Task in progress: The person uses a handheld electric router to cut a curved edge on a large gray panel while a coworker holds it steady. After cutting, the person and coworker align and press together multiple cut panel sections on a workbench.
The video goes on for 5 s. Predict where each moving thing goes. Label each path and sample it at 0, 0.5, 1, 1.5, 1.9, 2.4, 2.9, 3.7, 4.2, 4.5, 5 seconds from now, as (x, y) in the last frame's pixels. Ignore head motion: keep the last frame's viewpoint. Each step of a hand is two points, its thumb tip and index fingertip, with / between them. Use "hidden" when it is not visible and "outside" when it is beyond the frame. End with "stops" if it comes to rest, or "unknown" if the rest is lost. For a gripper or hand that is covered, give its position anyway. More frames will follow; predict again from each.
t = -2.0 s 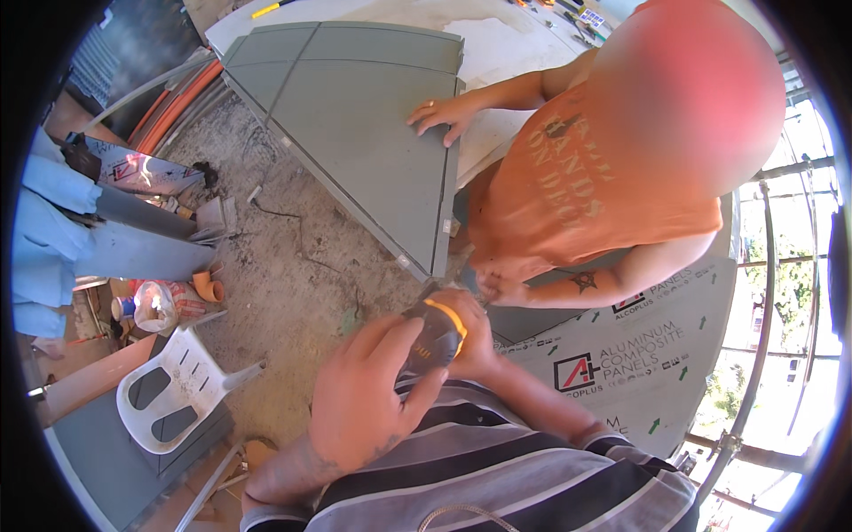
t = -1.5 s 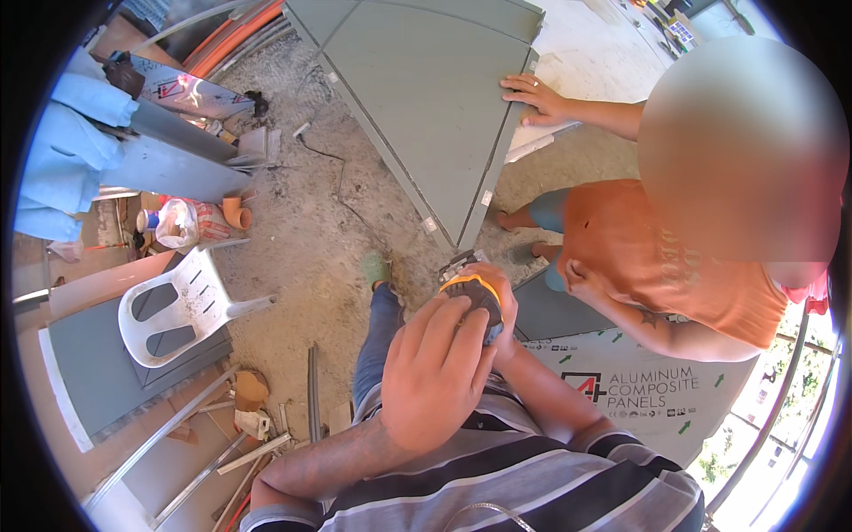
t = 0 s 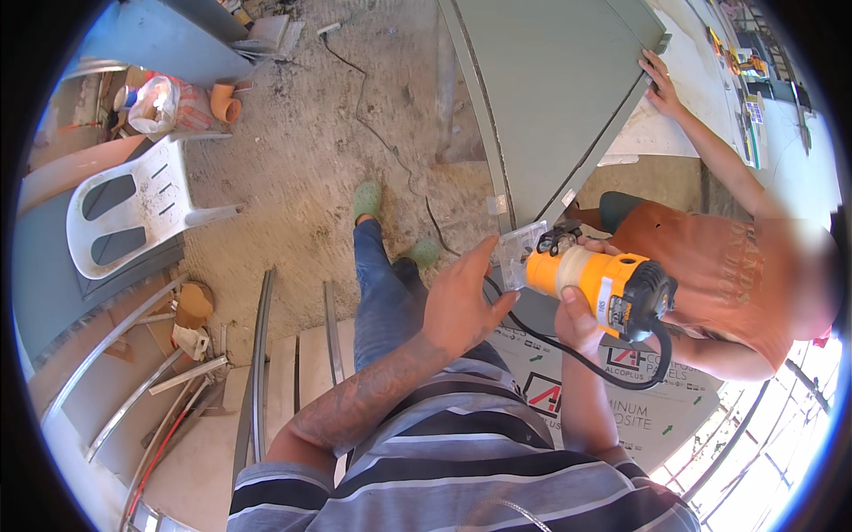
yellow corded trim router: (590, 279) (586, 273) (586, 279) (579, 279) (576, 274) (573, 272) stops
left hand: (511, 297)/(491, 235) (509, 293)/(492, 230) (503, 297)/(492, 234) (499, 291)/(491, 227) (500, 289)/(492, 225) (499, 286)/(492, 225) (498, 284)/(491, 223) (497, 282)/(490, 221) stops
right hand: (562, 292)/(605, 243) (563, 287)/(604, 237) (557, 302)/(606, 247) (543, 303)/(606, 250) (547, 306)/(608, 244) (546, 303)/(600, 246) (542, 300)/(601, 247) (531, 308)/(598, 254) (535, 309)/(603, 260) stops

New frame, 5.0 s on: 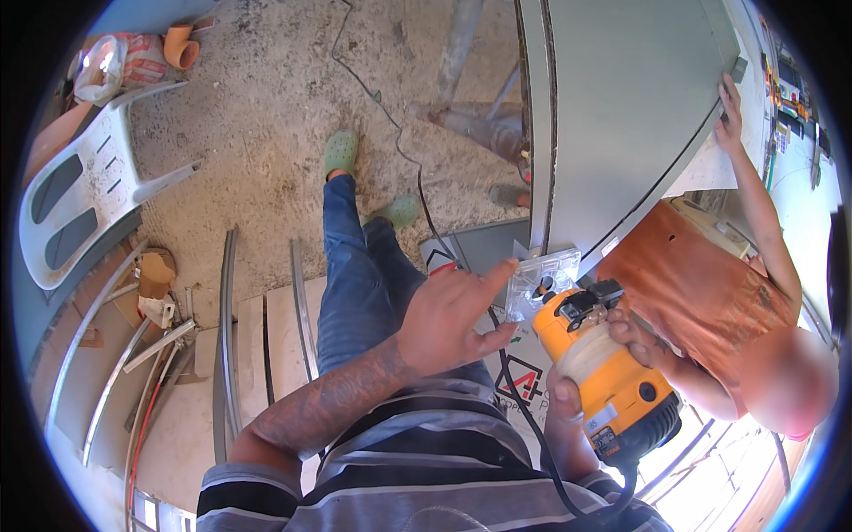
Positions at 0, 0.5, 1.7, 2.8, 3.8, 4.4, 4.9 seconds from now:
yellow corded trim router: (595, 359) (598, 359) (611, 340) (621, 326) (627, 310) (630, 284) (637, 269)
left hand: (503, 326)/(511, 259) (503, 325)/(512, 258) (505, 308)/(514, 232) (512, 295)/(517, 212) (510, 278)/(518, 189) (511, 257)/(516, 162) (508, 242)/(513, 145)
right hand: (545, 390)/(637, 349) (548, 398)/(642, 352) (567, 378)/(665, 322) (573, 361)/(645, 295) (606, 345)/(675, 267) (600, 328)/(703, 263) (572, 312)/(671, 234)

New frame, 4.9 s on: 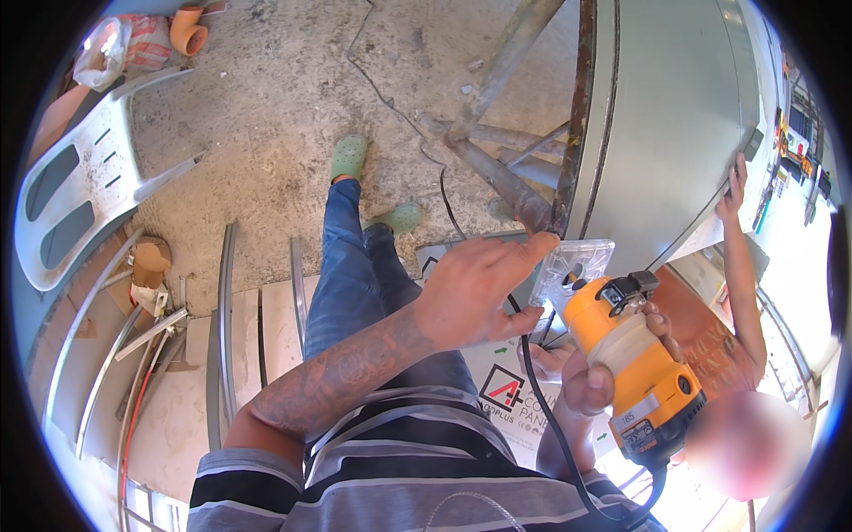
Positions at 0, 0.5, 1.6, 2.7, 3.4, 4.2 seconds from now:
yellow corded trim router: (626, 350) (630, 342) (649, 314) (668, 277) (682, 247) (695, 219)
left hand: (529, 307)/(551, 236) (530, 301)/(552, 225) (537, 278)/(559, 190) (545, 242)/(564, 142) (549, 220)/(569, 119) (554, 192)/(573, 89)
right hand: (573, 370)/(656, 330) (601, 371)/(680, 330) (616, 343)/(698, 301) (631, 296)/(707, 252) (637, 281)/(736, 237) (656, 247)/(750, 222)

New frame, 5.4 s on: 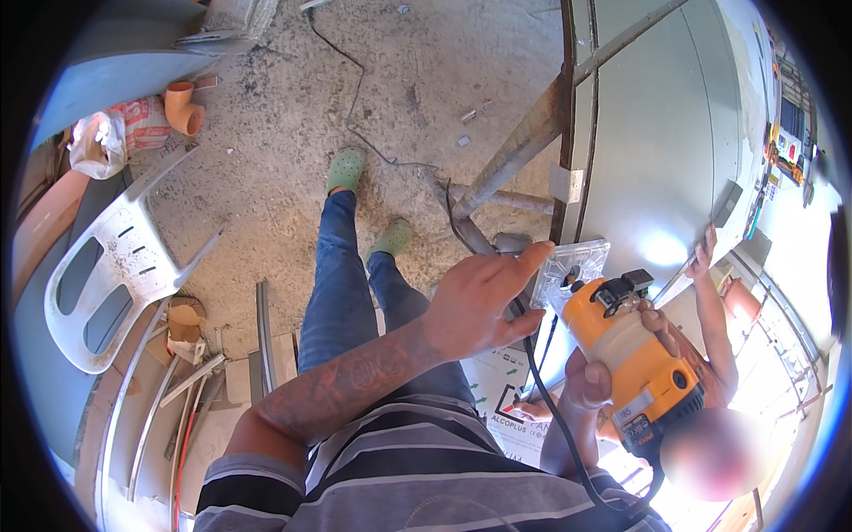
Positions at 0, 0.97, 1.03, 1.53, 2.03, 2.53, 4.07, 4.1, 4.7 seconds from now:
yellow corded trim router: (622, 346) (640, 319) (642, 324) (639, 321) (648, 304) (646, 307) (680, 230) (681, 230) (686, 216)
left hand: (529, 314)/(544, 243) (538, 292)/(551, 208) (538, 294)/(551, 210) (538, 289)/(552, 205) (543, 277)/(554, 186) (541, 278)/(555, 190) (553, 227)/(555, 117) (553, 226)/(555, 115) (559, 216)/(557, 102)
right hand: (588, 377)/(677, 336) (602, 356)/(696, 305) (602, 356)/(698, 307) (606, 360)/(696, 311) (617, 340)/(705, 293) (613, 351)/(708, 303) (645, 267)/(741, 220) (646, 265)/(742, 220) (655, 253)/(747, 206)

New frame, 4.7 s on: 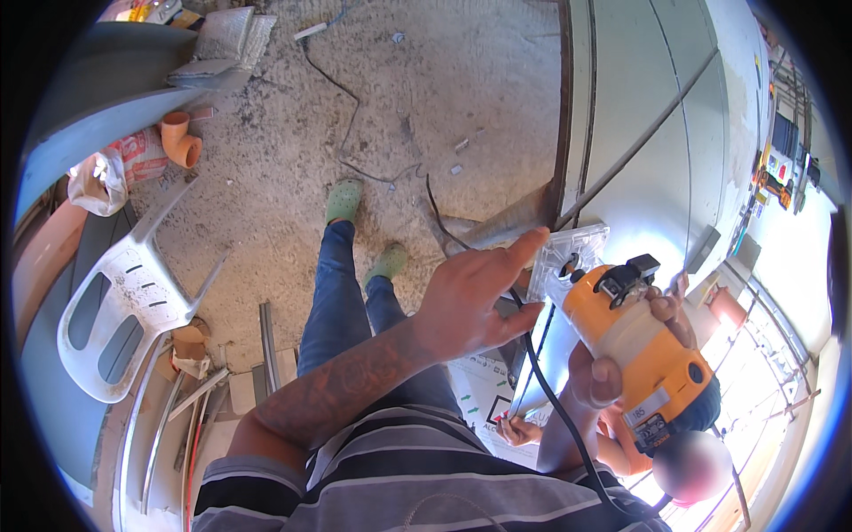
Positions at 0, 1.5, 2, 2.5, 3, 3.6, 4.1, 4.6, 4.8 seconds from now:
yellow corded trim router: (628, 334) (631, 324) (634, 320) (649, 301) (640, 317) (665, 278) (669, 268) (678, 243) (679, 237)
left hand: (533, 312)/(541, 225) (531, 304)/(540, 218) (535, 296)/(545, 208) (539, 285)/(546, 188) (534, 292)/(539, 203) (546, 263)/(543, 157) (544, 254)/(549, 151) (547, 238)/(548, 125) (549, 235)/(547, 121)
right hand: (592, 368)/(687, 322) (607, 375)/(684, 308) (617, 373)/(689, 305) (617, 342)/(698, 282) (589, 349)/(687, 304) (620, 318)/(725, 265) (634, 322)/(721, 255) (649, 291)/(732, 226) (652, 289)/(736, 223)

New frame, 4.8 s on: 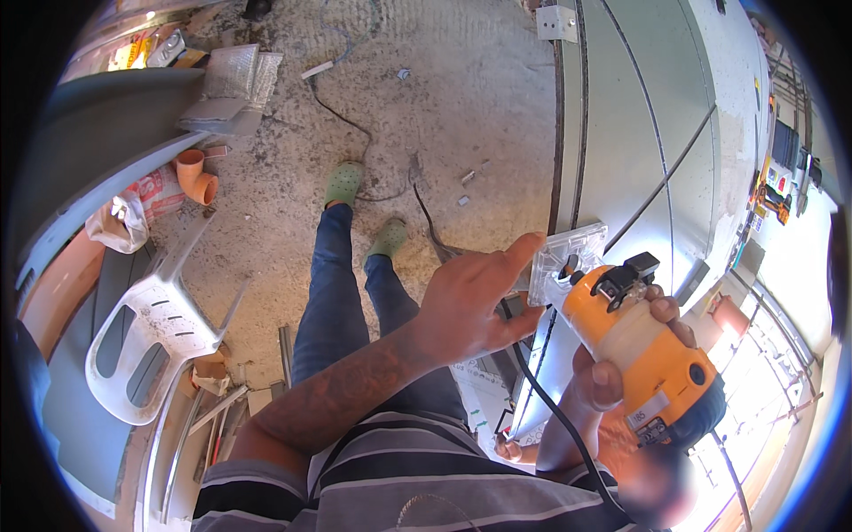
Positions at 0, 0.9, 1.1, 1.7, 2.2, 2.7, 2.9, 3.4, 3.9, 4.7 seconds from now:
yellow corded trim router: (628, 335) (646, 304) (651, 295) (663, 267) (675, 241) (686, 209) (685, 200) (692, 174) stops
left hand: (534, 317)/(536, 233) (538, 289)/(543, 192) (538, 284)/(543, 183) (540, 261)/(545, 152) (545, 238)/(549, 125) (547, 212)/(547, 90) (546, 210)/(547, 89) (552, 191)/(549, 65) (554, 181)/(550, 58) (557, 176)/(549, 57)
right hand: (595, 379)/(679, 326) (609, 349)/(714, 292) (608, 345)/(717, 286) (626, 313)/(726, 253) (644, 285)/(736, 223) (656, 251)/(742, 198) (663, 271)/(740, 200) (667, 240)/(750, 173) (664, 242)/(760, 179) (673, 241)/(749, 182)

